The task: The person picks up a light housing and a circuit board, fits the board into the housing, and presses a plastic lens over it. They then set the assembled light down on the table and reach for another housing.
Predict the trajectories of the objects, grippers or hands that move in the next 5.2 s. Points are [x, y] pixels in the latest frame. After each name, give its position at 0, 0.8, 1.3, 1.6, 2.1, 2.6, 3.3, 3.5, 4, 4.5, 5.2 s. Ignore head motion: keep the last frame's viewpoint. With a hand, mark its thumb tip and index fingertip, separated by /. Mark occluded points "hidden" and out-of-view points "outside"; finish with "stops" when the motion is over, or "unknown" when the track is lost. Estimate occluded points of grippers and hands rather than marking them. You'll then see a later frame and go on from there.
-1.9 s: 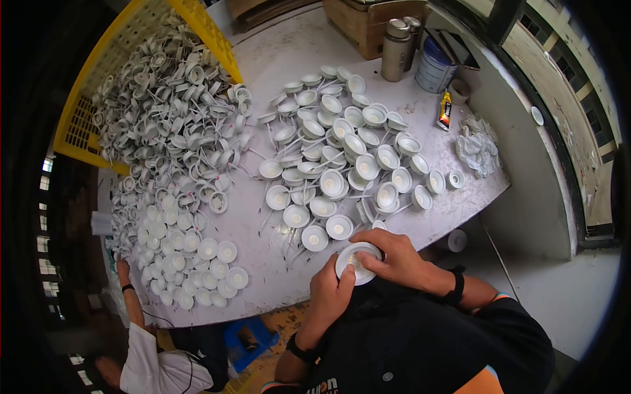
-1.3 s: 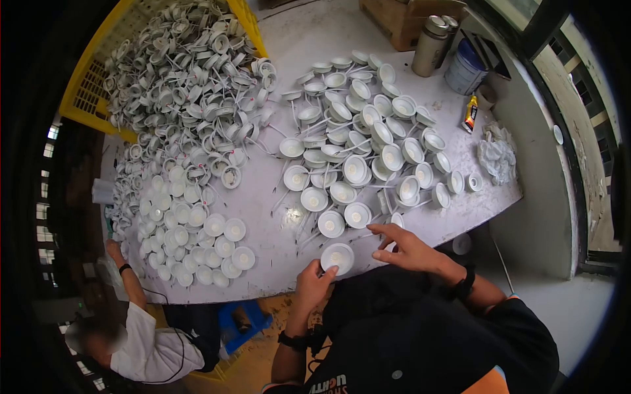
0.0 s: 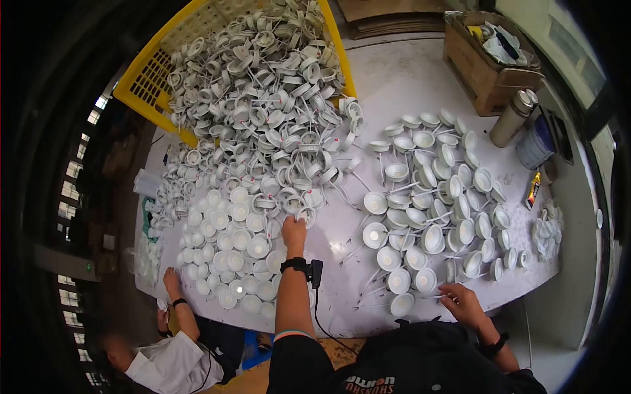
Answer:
white round light housing: [306, 216] [475, 343] [499, 335] [515, 321] [493, 312] [486, 316] [477, 321] [476, 318] [473, 321] [467, 324] [458, 325]
white plastic lens: hidden hidden hidden hidden hidden [525, 257] [523, 243] [530, 244] [469, 317] [457, 319] [452, 322]
left hand: [305, 218]/[296, 219] [447, 340]/[440, 314] [456, 342]/[451, 326] [462, 330]/[458, 316] [455, 326]/[449, 316] [452, 329]/[446, 318] [450, 331]/[446, 321] [454, 330]/[449, 317] [458, 332]/[450, 320] [450, 333]/[445, 322] [445, 323]/[441, 316]
right hand: [443, 301]/[441, 289] [449, 327]/[442, 316] [462, 335]/[457, 319] [485, 320]/[477, 303] [518, 265]/[530, 250] [522, 262]/[530, 253] [530, 247]/[528, 254] [534, 249]/[533, 253] [477, 311]/[480, 306] [460, 316]/[463, 294] [461, 319]/[459, 301]

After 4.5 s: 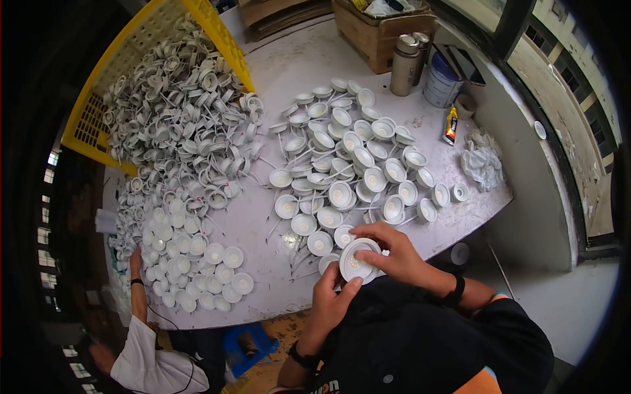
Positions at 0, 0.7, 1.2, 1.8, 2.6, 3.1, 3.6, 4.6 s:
white round light housing: [361, 261] [356, 266] [358, 265] [278, 231] [260, 197] stops
white plastic lens: [361, 261] [356, 266] [358, 265] [278, 231] [260, 197] stops
white round light housing: hidden hidden hidden hidden [237, 190] [241, 168] [344, 258] [378, 237]
left hand: [357, 278]/[352, 267] [348, 267]/[346, 262] [351, 274]/[343, 262] [275, 238]/[280, 238] [250, 175]/[253, 182] [254, 191]/[255, 193] [340, 282]/[335, 259] [368, 247]/[370, 246]
right hand: [361, 256]/[355, 232] [364, 260]/[353, 241] [360, 258]/[354, 242] [323, 247]/[319, 220] [328, 243]/[324, 228] [326, 241]/[324, 231] [338, 257]/[341, 236] [455, 202]/[467, 183]

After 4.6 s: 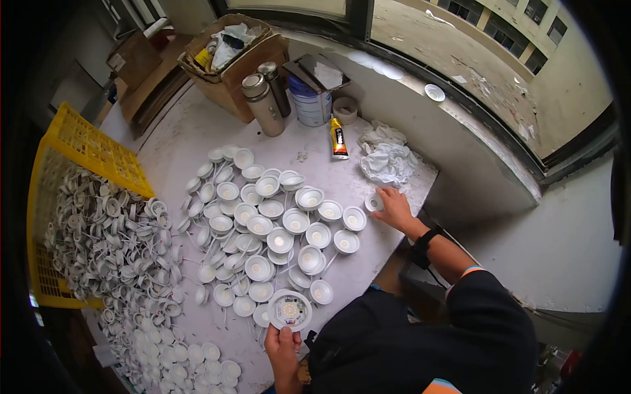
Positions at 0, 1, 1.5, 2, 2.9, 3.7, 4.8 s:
white round light housing: [290, 311] [279, 333] [280, 336] [281, 337] [213, 315] [212, 309] [212, 309]
white plastic lens: [375, 203] [267, 342] [275, 340] [277, 340] [212, 316] [212, 309] [212, 309]
white round light housing: hidden hidden hidden hidden hidden [174, 296] [276, 330]
left hand: [285, 325]/[290, 318] [286, 346]/[285, 336] [281, 345]/[283, 335] [285, 341]/[279, 335] [215, 318]/[222, 320] [165, 299]/[173, 300] [281, 356]/[274, 350]
right hand: [374, 214]/[378, 189] [297, 345]/[265, 313] [287, 330]/[274, 314] [289, 331]/[274, 318] [274, 337]/[264, 325] [266, 328]/[258, 318] [272, 330]/[268, 325]

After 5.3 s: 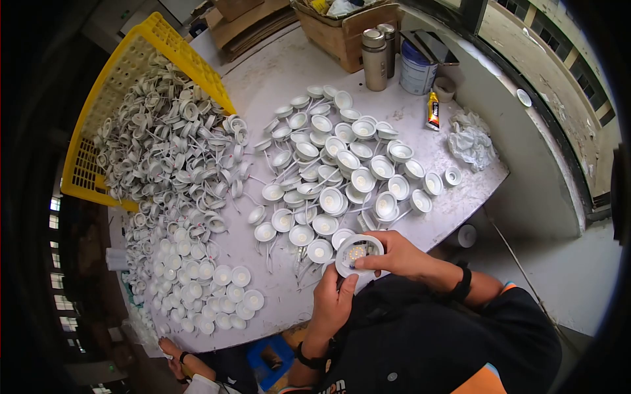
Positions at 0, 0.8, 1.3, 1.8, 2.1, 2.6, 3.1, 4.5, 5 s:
white round light housing: [359, 258] [377, 246] [377, 245] [375, 246] [371, 242] [358, 257] [356, 266] [298, 265] [283, 248]
white plastic lens: [453, 176] [456, 174] [457, 173] [457, 172] [453, 170] [352, 253] [355, 267] [297, 266] [282, 248]
left hand: [354, 274]/[347, 265] [362, 264]/[363, 258] [363, 264]/[362, 259] [362, 265]/[362, 261] [361, 261]/[361, 259] [357, 272]/[353, 264] [352, 280]/[353, 270] [305, 270]/[306, 269] [287, 249]/[284, 253]
right hand: [356, 265]/[350, 250] [448, 186]/[457, 167] [448, 187]/[457, 167] [449, 184]/[459, 165] [446, 181]/[454, 165] [371, 277]/[351, 237] [359, 260]/[348, 244] [331, 268]/[322, 244] [326, 273]/[318, 257]

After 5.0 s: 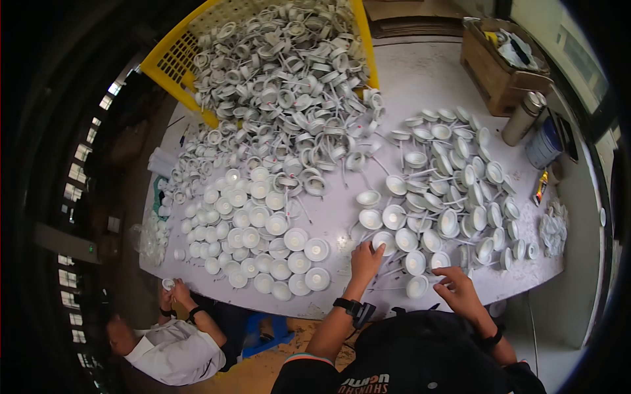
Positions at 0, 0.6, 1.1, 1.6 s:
white round light housing: hidden [310, 178] [284, 161] [449, 258]
left hand: [383, 246]/[373, 247] [297, 178]/[310, 185] [297, 170]/[305, 173] [391, 268]/[391, 264]
right hand: [435, 289]/[434, 271] [430, 277]/[430, 263] [431, 278]/[431, 265] [483, 245]/[450, 249]

